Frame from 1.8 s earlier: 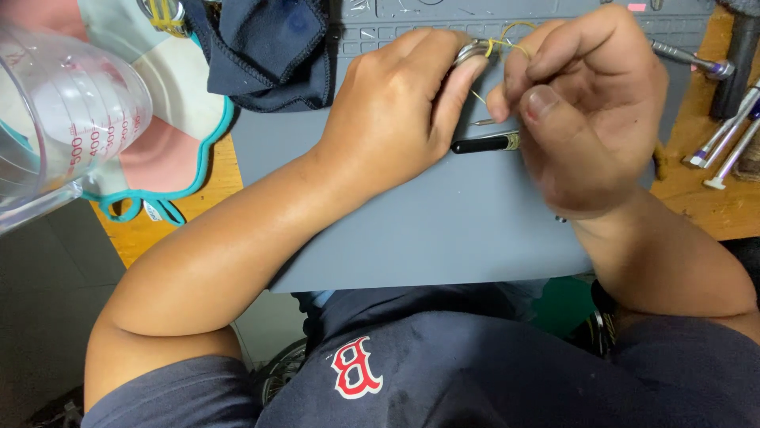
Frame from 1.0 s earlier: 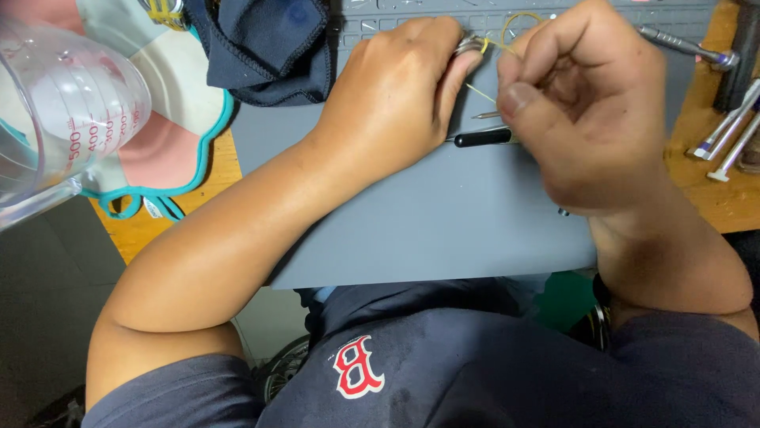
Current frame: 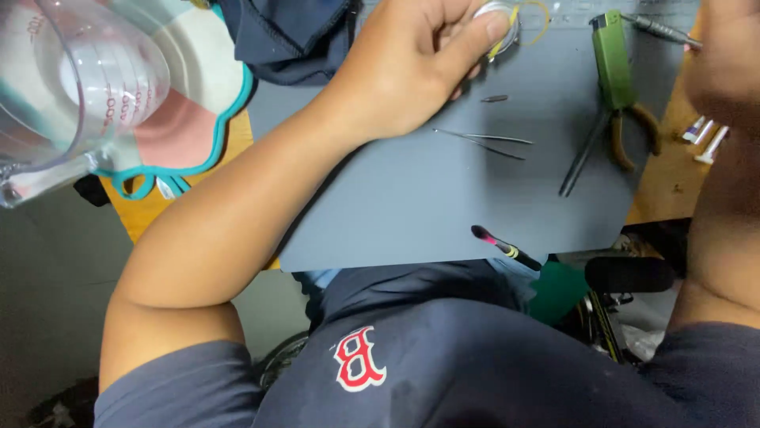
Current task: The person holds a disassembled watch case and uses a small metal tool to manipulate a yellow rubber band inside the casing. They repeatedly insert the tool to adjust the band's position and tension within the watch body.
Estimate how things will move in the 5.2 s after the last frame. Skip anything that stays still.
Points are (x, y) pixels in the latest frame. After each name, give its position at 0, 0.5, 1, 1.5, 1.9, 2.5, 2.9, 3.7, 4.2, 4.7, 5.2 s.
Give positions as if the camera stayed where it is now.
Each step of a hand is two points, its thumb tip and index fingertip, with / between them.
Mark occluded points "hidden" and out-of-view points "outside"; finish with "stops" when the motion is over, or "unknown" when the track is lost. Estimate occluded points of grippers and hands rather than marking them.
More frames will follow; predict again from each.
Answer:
round silver watch case: (496, 29) (463, 36) (462, 19) outside (463, 10) (473, 27) (464, 23) (460, 11) outside (455, 2) (458, 5)
yellow rubber band: (508, 30) (475, 39) (472, 19) hidden hidden hidden hidden hidden hidden hidden hidden
yellow rubber band: (531, 20) (531, 20) (531, 20) (531, 20) (531, 20) (503, 4) (478, 41) (476, 16) outside (463, 23) (476, 8)
pink-bristled brush with black handle: (503, 247) (552, 132) outside outside outside outside stops
left hand: (499, 21)/(464, 62) (472, 29)/(449, 68) (465, 9)/(458, 50) outside/(461, 19) (468, 14)/(474, 21) (478, 29)/(490, 23) (470, 29)/(476, 23) (462, 10)/(469, 13) outside outside/(462, 15) outside/(456, 19)
right hand: (659, 39)/outside (486, 244)/(467, 242) (603, 22)/(639, 23) (523, 18)/(539, 2) (529, 18)/(541, 15) (523, 1)/(538, 5) (483, 50)/(501, 56) (485, 60)/(486, 48) (477, 50)/(475, 63) (470, 72)/(472, 73) (473, 56)/(471, 80)

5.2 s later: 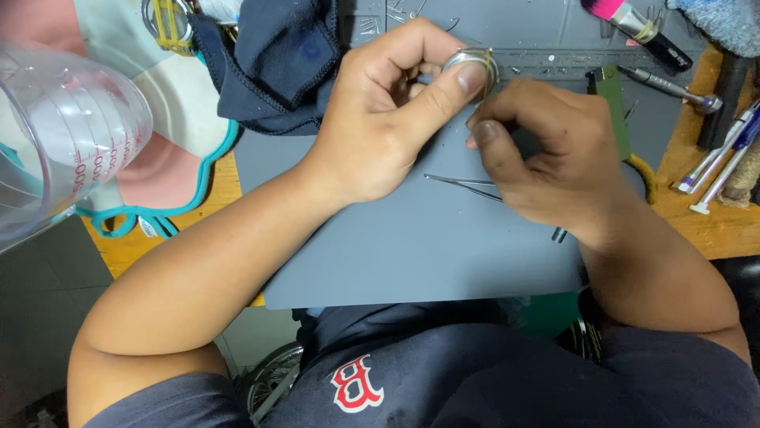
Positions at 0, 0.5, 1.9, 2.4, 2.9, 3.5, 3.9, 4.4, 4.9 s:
round silver watch case: (471, 75) (483, 108) (489, 108) (460, 59) (490, 138) (475, 109) (476, 95) (468, 107) (476, 135)
yellow rubber band: (490, 74) (505, 104) (511, 93) (473, 110) (514, 129) (497, 114) (479, 110) (489, 113) (499, 132)
left hand: (477, 71)/(469, 86) (494, 107)/(481, 114) (497, 109)/(488, 124) (460, 50)/(442, 93) (489, 136)/(455, 158) (481, 111)/(431, 130) (473, 87)/(434, 121) (476, 110)/(430, 129) (481, 148)/(448, 140)
right hand: (484, 116)/(480, 138) (509, 123)/(496, 142) (515, 108)/(525, 127) (471, 155)/(487, 175) (528, 120)/(532, 140) (510, 137)/(509, 154) (476, 138)/(490, 162) (516, 135)/(512, 147) (543, 99)/(565, 85)

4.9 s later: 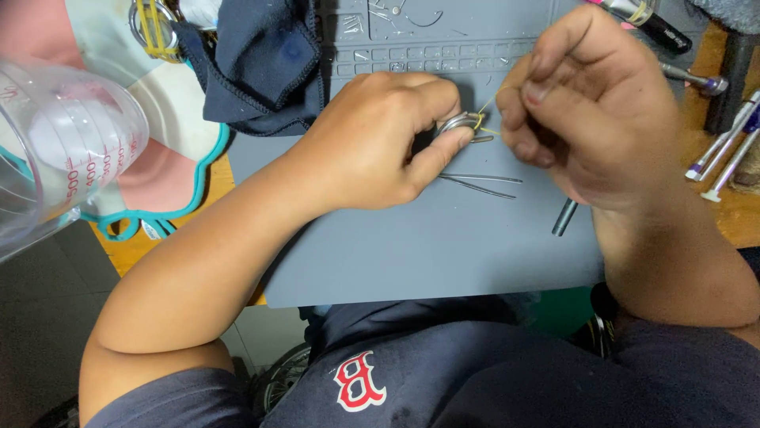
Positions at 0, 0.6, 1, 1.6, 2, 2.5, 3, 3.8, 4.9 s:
round silver watch case: (458, 125) (426, 42) (437, 53) (432, 52) (435, 63) (467, 147) (442, 64) (467, 146) (448, 102)
yellow rubber band: (480, 120) (441, 70) (450, 79) (446, 78) (446, 73) (486, 142) (461, 73) (478, 148) (467, 95)
left hand: (464, 138)/(431, 131) (416, 33)/(401, 80) (428, 48)/(411, 89) (423, 45)/(411, 86) (425, 50)/(403, 94) (470, 149)/(439, 162) (445, 61)/(413, 97) (467, 147)/(422, 160) (455, 110)/(422, 116)
right hand: (524, 84)/(545, 68) (458, 126)/(474, 113) (454, 140)/(456, 143) (449, 147)/(455, 153) (454, 133)/(462, 133) (558, 91)/(554, 15) (483, 132)/(509, 95) (526, 118)/(561, 92) (514, 142)/(559, 108)

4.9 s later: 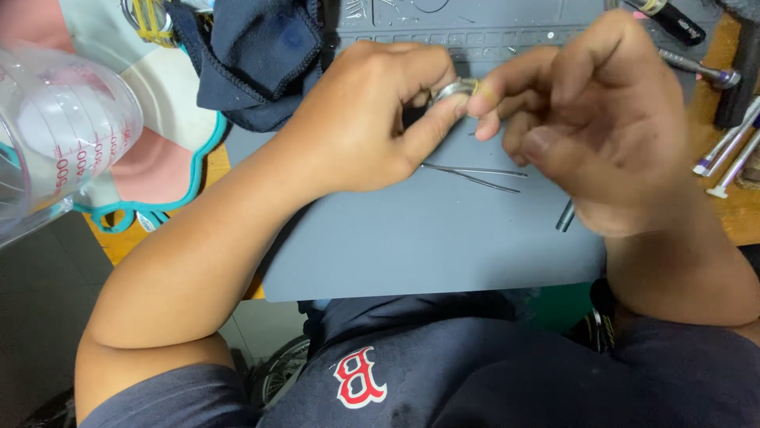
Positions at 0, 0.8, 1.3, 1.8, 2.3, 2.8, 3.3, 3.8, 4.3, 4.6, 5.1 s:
round silver watch case: (455, 94) (431, 33) (447, 57) (462, 125) (453, 69) (455, 53) (443, 46) (414, 49) (405, 70) (402, 59) (433, 60)
yellow rubber band: (475, 87) (443, 45) (456, 57) (482, 120) (476, 59) (470, 50) (460, 44) (432, 60) (425, 83) (438, 72) (452, 59)
left hand: (462, 102)/(428, 108) (423, 17)/(408, 77) (431, 47)/(417, 87) (466, 131)/(420, 131) (458, 64)/(423, 99) (456, 49)/(464, 64) (443, 46)/(456, 56) (406, 32)/(391, 89) (403, 46)/(369, 88) (401, 44)/(359, 96) (445, 55)/(410, 98)
right hand: (523, 136)/(573, 101) (465, 150)/(476, 137) (474, 114)/(506, 75) (531, 115)/(566, 47) (491, 119)/(536, 105) (485, 123)/(519, 106) (464, 126)/(502, 98) (447, 139)/(479, 101) (421, 166)/(454, 149) (445, 142)/(482, 127) (488, 110)/(521, 91)

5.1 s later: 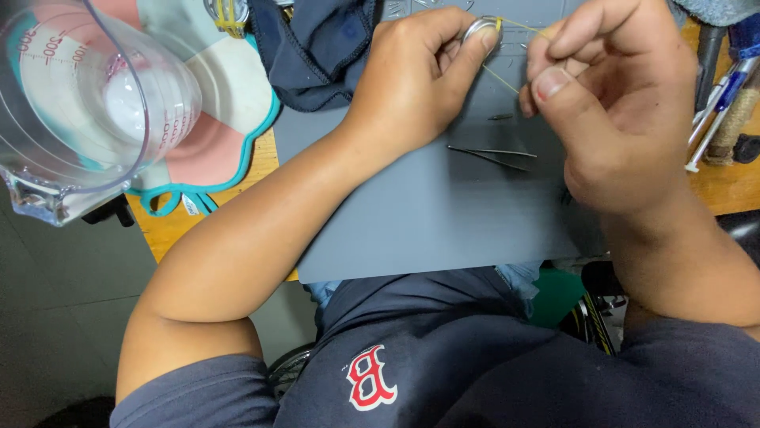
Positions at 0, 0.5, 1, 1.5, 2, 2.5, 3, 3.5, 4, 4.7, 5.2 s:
round silver watch case: (483, 36) (492, 110) (496, 115) (492, 43) (503, 75) (504, 83) (504, 65) (514, 85) (514, 86) (505, 66) (493, 79)
yellow rubber band: (505, 31) (506, 74) (508, 117) (498, 47) (506, 77) (504, 87) (511, 68) (525, 87) (527, 86) (518, 63) (512, 70)
left hand: (494, 31)/(460, 69) (524, 115)/(449, 130) (503, 111)/(479, 136) (491, 31)/(503, 48) (497, 64)/(476, 95) (501, 70)/(482, 105) (508, 59)/(487, 87) (521, 81)/(510, 91) (523, 83)/(508, 93) (513, 66)/(491, 78) (504, 83)/(473, 78)
right hand: (539, 67)/(566, 50) (516, 94)/(521, 91) (612, 115)/(572, 25) (481, 143)/(461, 131) (531, 110)/(538, 119) (528, 123)/(534, 142) (617, 110)/(688, 80) (744, 309)/(687, 330) (741, 292)/(674, 317) (451, 281)/(455, 284) (525, 137)/(510, 133)

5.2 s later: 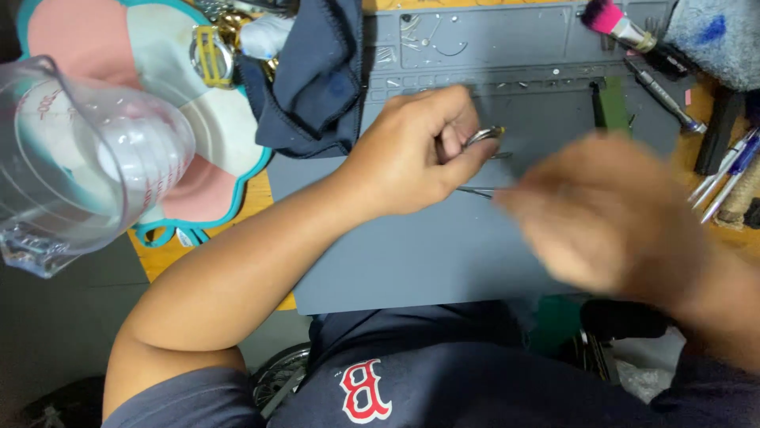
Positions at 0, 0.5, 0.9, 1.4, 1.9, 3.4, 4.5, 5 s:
round silver watch case: (481, 140) (459, 136) (468, 126) (464, 74) (479, 78) (461, 71) (470, 82) (475, 76)
yellow rubber band: (500, 132) (446, 145) (456, 129) (453, 73) (467, 76) (441, 69) (448, 71) (455, 67)
yellow rubber band: hidden hidden hidden (504, 31) (502, 52) (486, 102) (476, 138) (483, 104)
left hand: (493, 144)/(459, 139) (468, 143)/(462, 134) (473, 138)/(464, 132) (474, 87)/(470, 90) (485, 89)/(489, 90) (467, 72)/(462, 53) (465, 80)/(470, 59) (469, 77)/(487, 53)

